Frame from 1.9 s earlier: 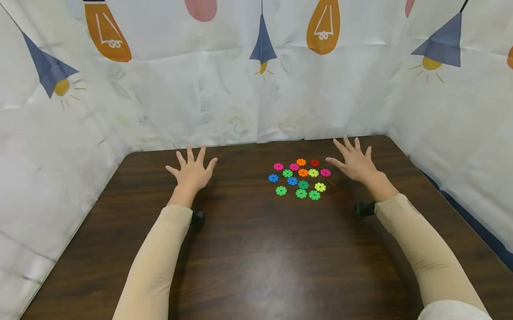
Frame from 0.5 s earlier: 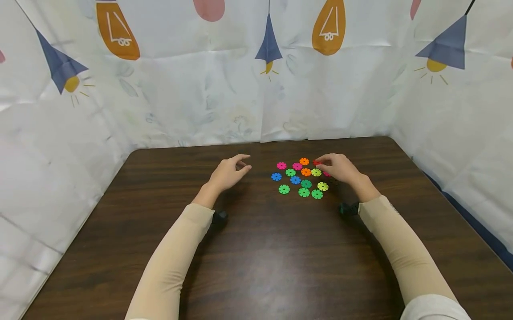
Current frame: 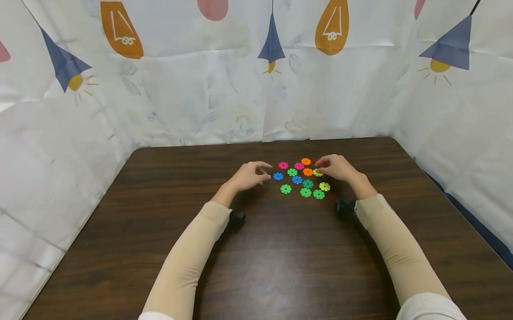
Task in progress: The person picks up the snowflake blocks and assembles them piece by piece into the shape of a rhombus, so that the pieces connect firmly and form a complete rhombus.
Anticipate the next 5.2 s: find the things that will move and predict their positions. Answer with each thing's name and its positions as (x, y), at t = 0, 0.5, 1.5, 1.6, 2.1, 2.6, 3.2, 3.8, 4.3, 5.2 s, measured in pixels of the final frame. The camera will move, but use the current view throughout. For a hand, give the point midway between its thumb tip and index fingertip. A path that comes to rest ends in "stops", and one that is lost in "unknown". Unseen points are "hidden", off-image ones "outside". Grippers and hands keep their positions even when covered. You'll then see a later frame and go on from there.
light green snowflake block: (286, 189) (286, 189) (287, 188) (286, 188) (284, 189) (284, 187) (277, 176) (271, 171) stops
yellow snowflake block: (318, 172) (318, 172) (316, 172) (316, 171) (317, 171) (316, 170) (308, 164) (300, 165) (292, 169) (283, 168)
left hand: (263, 173) (272, 181) (280, 189) (280, 189) (278, 189) (276, 189) (269, 177) (263, 171) stops
right hand: (310, 169) (311, 170) (311, 173) (311, 172) (311, 171) (309, 169) (301, 163) (292, 164) (284, 166) (275, 168)

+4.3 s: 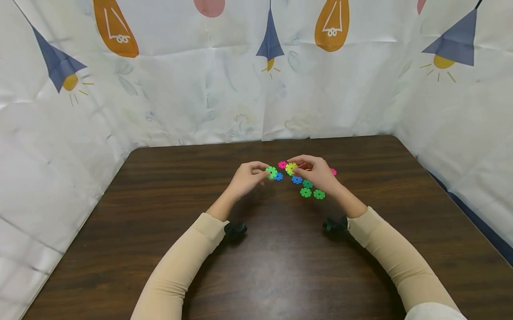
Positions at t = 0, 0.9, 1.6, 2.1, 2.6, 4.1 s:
yellow snowflake block: (292, 169) (282, 169) (280, 165) (279, 168) (278, 169) (273, 167)
right hand: (284, 166) (274, 168) (274, 165) (274, 167) (279, 166) (303, 184)

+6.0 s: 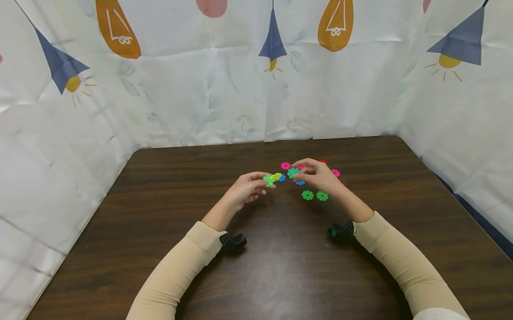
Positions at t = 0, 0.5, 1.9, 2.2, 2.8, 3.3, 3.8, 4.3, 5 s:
light green snowflake block: (269, 180) (271, 183) (266, 190) (264, 188) (266, 190) (262, 188) stops
yellow snowflake block: (276, 177) (278, 180) (273, 184) (272, 183) (272, 186) (268, 184) stops
teal green snowflake block: (293, 172) (288, 174) (280, 178) (280, 177) (279, 180) (275, 177) stops
right hand: (286, 172) (281, 172) (273, 178) (272, 177) (272, 179) (280, 177) (298, 186) (301, 195) (302, 197)

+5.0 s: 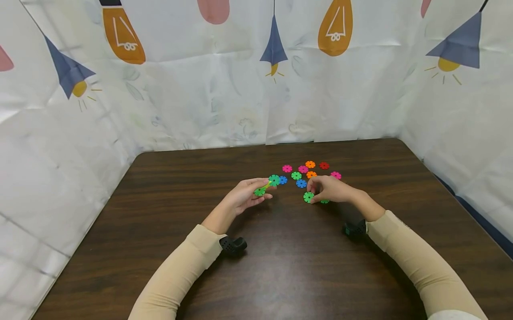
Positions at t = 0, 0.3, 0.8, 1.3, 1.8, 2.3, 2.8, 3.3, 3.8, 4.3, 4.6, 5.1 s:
light green snowflake block: (261, 191) (259, 190) (260, 190) (261, 193) (262, 194) (262, 195) (260, 189) (261, 187) (260, 187) (260, 200) stops
light green snowflake block: (309, 197) (308, 198) (303, 187) (294, 179) (289, 183) (287, 185) (286, 183) (285, 183) (285, 185) (283, 184) (281, 184) (277, 181)
left hand: (262, 181) (261, 178) (264, 177) (267, 181) (268, 182) (270, 184) (271, 187) (272, 186) (271, 189) (269, 190) (268, 191) (265, 190)
right hand: (304, 199) (302, 198) (296, 187) (288, 179) (284, 183) (282, 184) (281, 183) (283, 183) (280, 185) (278, 184) (281, 178) (294, 179)

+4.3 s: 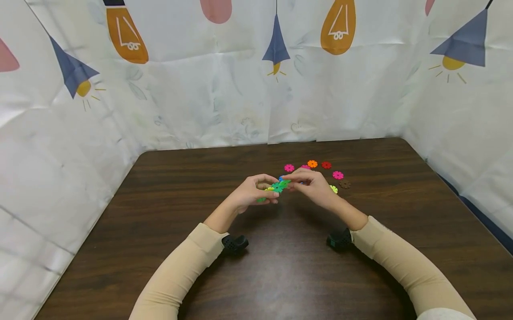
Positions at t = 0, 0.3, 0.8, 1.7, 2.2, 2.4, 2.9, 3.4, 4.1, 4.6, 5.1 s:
light green snowflake block: (285, 183) (283, 184) (279, 181) (278, 180) (278, 179) (278, 179) (276, 181) stops
blue snowflake block: (302, 183) (302, 183) (302, 183) (305, 182) (301, 178) (297, 172) (284, 174) (283, 174) (278, 175) stops
left hand: (271, 190) (269, 191) (266, 189) (268, 182) stops
right hand: (279, 184) (283, 177) (296, 179) (299, 183) (294, 176) (289, 171) (276, 172) (276, 172) (272, 174) stops

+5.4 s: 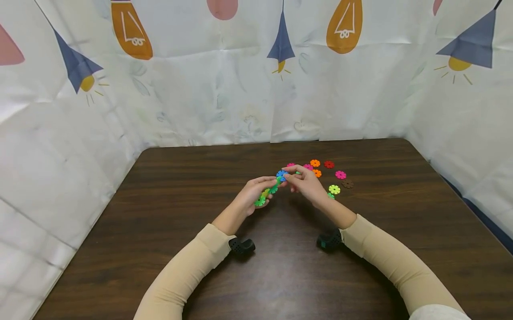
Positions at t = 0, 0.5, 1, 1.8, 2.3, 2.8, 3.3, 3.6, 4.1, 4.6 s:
blue snowflake block: (282, 176) (281, 176) (281, 174) (284, 176) (282, 175) (282, 176) (286, 179) (286, 181) (286, 185) (287, 189)
orange snowflake block: (317, 173) (317, 173) (317, 173) (316, 172) (317, 174) (311, 168) (297, 168) (294, 172) (292, 177) (292, 179)
left hand: (270, 180) (269, 180) (267, 179) (271, 181) (271, 181) (269, 181) (273, 183) (274, 184) (274, 188) (277, 190)
right hand: (276, 173) (291, 163) (305, 166) (311, 173) (312, 172) (305, 166) (292, 166) (288, 169) (287, 175) (286, 179)

